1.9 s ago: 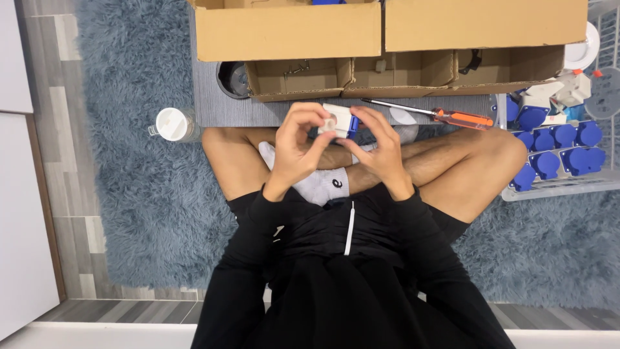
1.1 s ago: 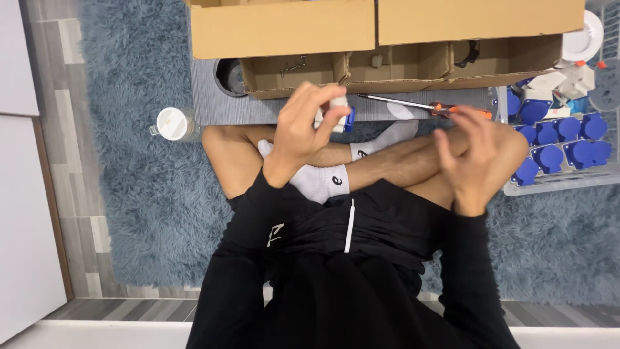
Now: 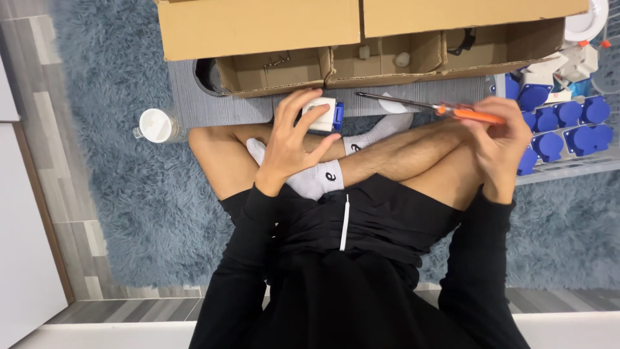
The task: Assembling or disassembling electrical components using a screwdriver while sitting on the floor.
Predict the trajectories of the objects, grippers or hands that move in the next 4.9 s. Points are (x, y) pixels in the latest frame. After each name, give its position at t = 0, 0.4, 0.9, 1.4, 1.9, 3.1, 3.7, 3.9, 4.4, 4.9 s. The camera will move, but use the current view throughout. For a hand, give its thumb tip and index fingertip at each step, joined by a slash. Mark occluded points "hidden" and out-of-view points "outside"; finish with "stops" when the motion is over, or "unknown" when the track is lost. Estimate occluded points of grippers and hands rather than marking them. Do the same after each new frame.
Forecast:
orange-handled screwdriver: (441, 110) (435, 139) (426, 133) (422, 135) (418, 136) (421, 137) stops
right hand: (463, 114)/(479, 109) (471, 144)/(476, 134) (465, 139)/(468, 129) (460, 132)/(457, 131) (440, 150)/(449, 128) (448, 140)/(452, 135) (447, 141)/(452, 134) (448, 135)/(443, 128) (442, 147)/(451, 136) (444, 145)/(453, 135)

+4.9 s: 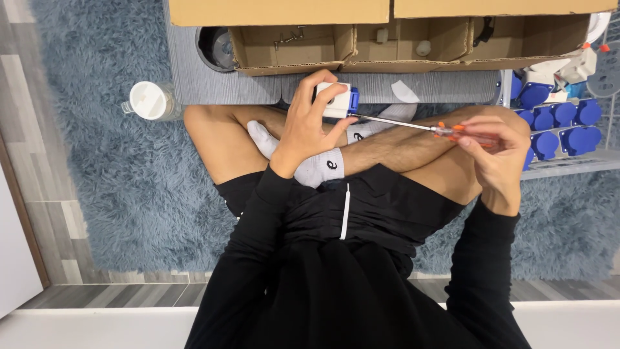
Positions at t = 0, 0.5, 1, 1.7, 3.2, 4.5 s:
small metal screw: hidden hidden hidden (355, 116) (355, 122) (318, 59)
left hand: (357, 115)/(344, 88) (356, 114)/(344, 88) (356, 114)/(344, 87) (357, 114)/(345, 88) (356, 125)/(359, 113) (348, 112)/(341, 75)
right hand: (458, 138)/(467, 129) (465, 128)/(461, 130) (468, 126)/(452, 129) (466, 128)/(459, 128) (462, 154)/(470, 145) (488, 138)/(489, 133)

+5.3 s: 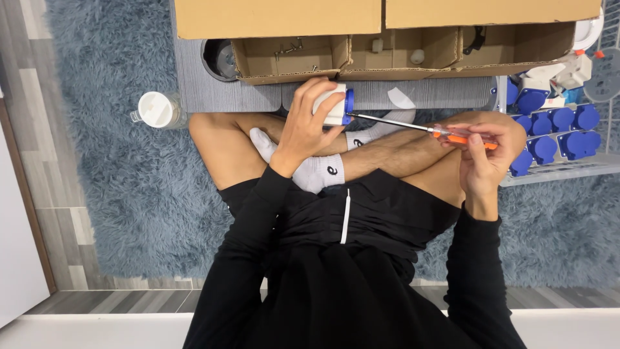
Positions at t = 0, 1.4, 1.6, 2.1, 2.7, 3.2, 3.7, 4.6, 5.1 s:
right hand: (475, 134)/(474, 131) (453, 135)/(455, 131) (445, 142)/(454, 129) (451, 137)/(455, 132) (448, 140)/(454, 133) (455, 136)/(455, 133) (457, 132)/(450, 132) (451, 142)/(459, 130) (453, 143)/(459, 135)

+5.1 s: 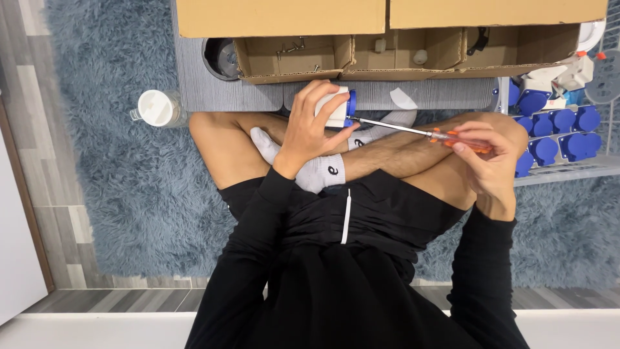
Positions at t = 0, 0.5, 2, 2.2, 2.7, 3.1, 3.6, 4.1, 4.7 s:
orange-handled screwdriver: (434, 135) (434, 135) (434, 137) (436, 137) (424, 146) (399, 150) (413, 149) (430, 143) (436, 138)
small metal screw: hidden hidden hidden (351, 117) (348, 125) (331, 140) hidden hidden hidden
left hand: (359, 121)/(347, 95) (359, 121)/(347, 95) (358, 121)/(346, 95) (359, 122)/(346, 95) (351, 147)/(341, 116) (329, 142)/(337, 129) (317, 91)/(332, 84) (328, 97)/(344, 85) (356, 129)/(342, 89)
right hand: (453, 144)/(460, 136) (457, 138)/(460, 128) (450, 147)/(458, 139) (451, 151)/(460, 152) (432, 160)/(444, 164) (414, 163)/(423, 165) (426, 162)/(435, 166) (448, 153)/(449, 140) (475, 143)/(467, 133)

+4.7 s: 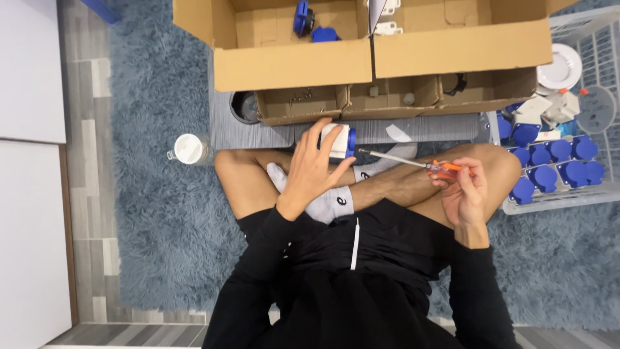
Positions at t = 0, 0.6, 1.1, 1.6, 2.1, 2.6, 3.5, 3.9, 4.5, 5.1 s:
orange-handled screwdriver: (431, 167) (432, 157) (439, 150) (439, 153) (434, 159) stops
left hand: (354, 158)/(340, 126) (355, 157)/(346, 133) (356, 162)/(352, 153) (359, 155)/(350, 148) (356, 157)/(355, 143) stops
right hand: (466, 170)/(458, 161) (469, 159)/(461, 152) (478, 154)/(473, 145) (475, 156)/(472, 148) (468, 159)/(466, 151) (468, 158)/(465, 151) (466, 146)/(452, 149) (460, 143)/(447, 154) (455, 154)/(450, 145) (450, 161)/(455, 149)

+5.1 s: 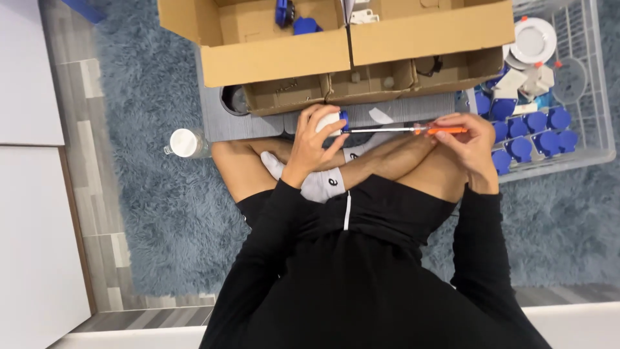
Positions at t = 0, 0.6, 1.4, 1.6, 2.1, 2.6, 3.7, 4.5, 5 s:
right hand: (432, 133)/(436, 121) (448, 120)/(433, 120) (437, 118)/(426, 126) (435, 127)/(433, 122) (436, 120)/(426, 124) (438, 121)/(427, 125) (433, 125)/(424, 126) (432, 124)/(430, 120) (439, 116)/(430, 122)

